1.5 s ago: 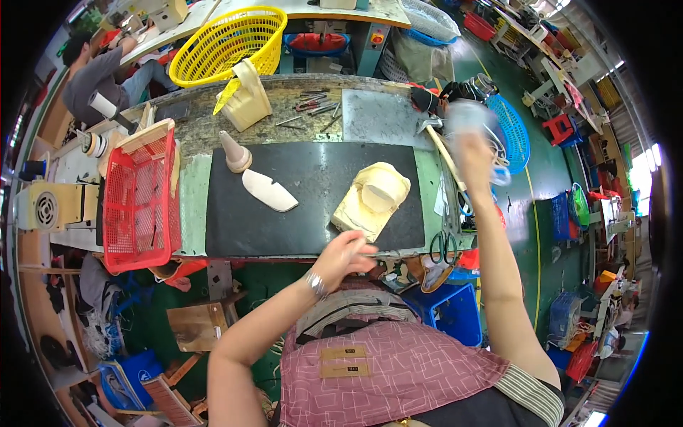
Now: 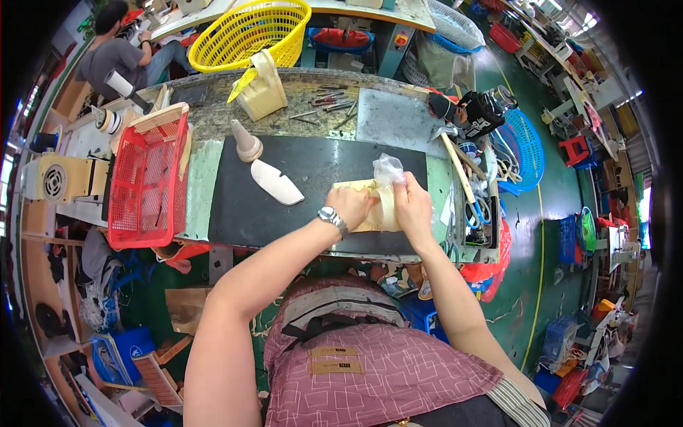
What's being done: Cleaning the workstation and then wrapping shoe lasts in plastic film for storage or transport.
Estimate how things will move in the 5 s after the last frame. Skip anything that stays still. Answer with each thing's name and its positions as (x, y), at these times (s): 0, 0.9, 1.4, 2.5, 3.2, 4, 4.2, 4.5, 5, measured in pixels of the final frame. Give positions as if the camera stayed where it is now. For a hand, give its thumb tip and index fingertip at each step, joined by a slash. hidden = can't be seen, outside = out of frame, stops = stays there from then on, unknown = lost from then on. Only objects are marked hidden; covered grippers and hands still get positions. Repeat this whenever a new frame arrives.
cream plastic glue pot with round opening: (372, 206) (359, 205) (358, 203) (371, 208) stops
crumpled clear plastic film: (387, 171) (357, 148) (353, 146) (429, 155) (422, 202) (459, 236) (515, 199) (409, 142) (430, 115)
left hand: (373, 201)/(362, 198) (350, 176)/(341, 171) (347, 177)/(338, 171) (334, 143)/(340, 144) (385, 218)/(396, 210) (376, 268)/(365, 274) (369, 201)/(381, 199) (418, 211)/(414, 194) (424, 178)/(420, 166)
right hand: (399, 180)/(400, 181) (370, 156)/(370, 157) (364, 153)/(367, 155) (434, 152)/(425, 142) (455, 165)/(437, 172) (504, 218)/(486, 210) (515, 196)/(518, 187) (411, 154)/(407, 155) (435, 133)/(435, 130)

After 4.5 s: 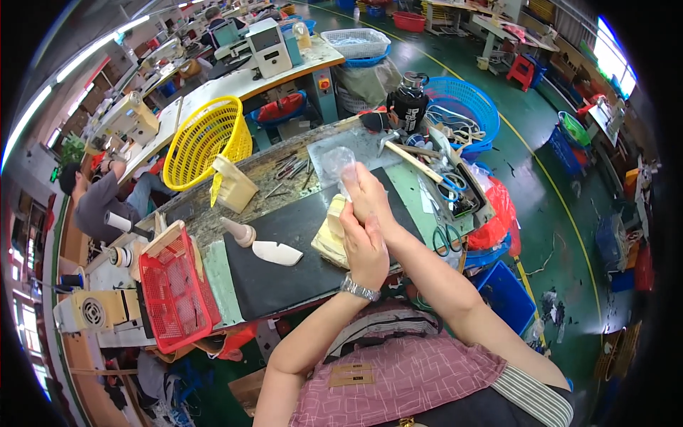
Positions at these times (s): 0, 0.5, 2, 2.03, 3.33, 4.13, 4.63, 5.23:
cream plastic glue pot with round opening: (333, 233) (333, 233) (333, 233) (333, 233) (333, 233) (347, 263) (363, 286) (357, 299)
crumpled clear plastic film: (341, 169) (338, 143) (395, 178) (401, 181) (401, 247) hidden hidden hidden
left hand: (367, 213)/(360, 203) (358, 188)/(354, 182) (383, 201)/(394, 204) (385, 202)/(397, 205) (325, 244)/(326, 239) (322, 215)/(323, 187) (341, 225)/(334, 214) (328, 257)/(327, 236)
right hand: (346, 177)/(347, 179) (347, 152)/(349, 150) (396, 188)/(388, 190) (401, 191)/(392, 192) (410, 242)/(407, 230) (357, 236)/(347, 220) (364, 252)/(350, 245) (352, 270)/(340, 260)

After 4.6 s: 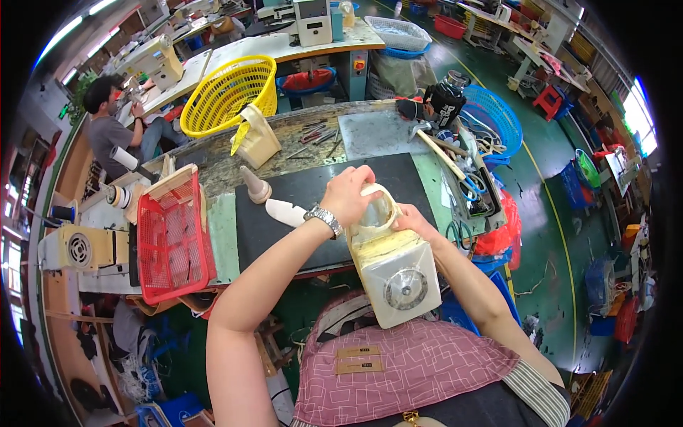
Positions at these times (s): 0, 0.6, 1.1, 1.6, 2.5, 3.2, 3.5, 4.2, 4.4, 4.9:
cream plastic glue pot with round opening: (388, 256) (380, 270) (364, 244) (367, 206) (373, 212) (373, 212) (373, 212) (363, 213) stops
crumpled clear plastic film: hidden hidden hidden (395, 179) (441, 221) (440, 248) (462, 211) hidden hidden hidden
left hand: (375, 192)/(369, 180) (356, 222)/(360, 200) (353, 199)/(353, 177) (359, 180)/(354, 167) (401, 213)/(402, 196) (420, 266)/(415, 264) (371, 248)/(375, 220) (389, 220)/(381, 200) (394, 210)/(379, 192) (399, 214)/(383, 198)
right hand: (393, 223)/(376, 215) (380, 238)/(366, 228) (373, 224)/(367, 208) (370, 205)/(380, 196) (463, 201)/(455, 185) (463, 202)/(456, 222) (470, 168)/(465, 170) (382, 181)/(395, 179) stops

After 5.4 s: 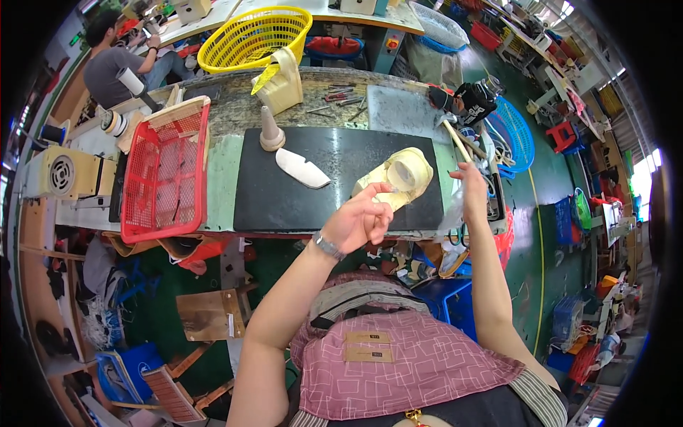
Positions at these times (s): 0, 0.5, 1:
left hand: (383, 211)/(392, 189) (440, 240)/(450, 213) (425, 229)/(443, 217)
right hand: (464, 165)/(458, 162) (480, 191)/(459, 175) (447, 208)/(426, 202)

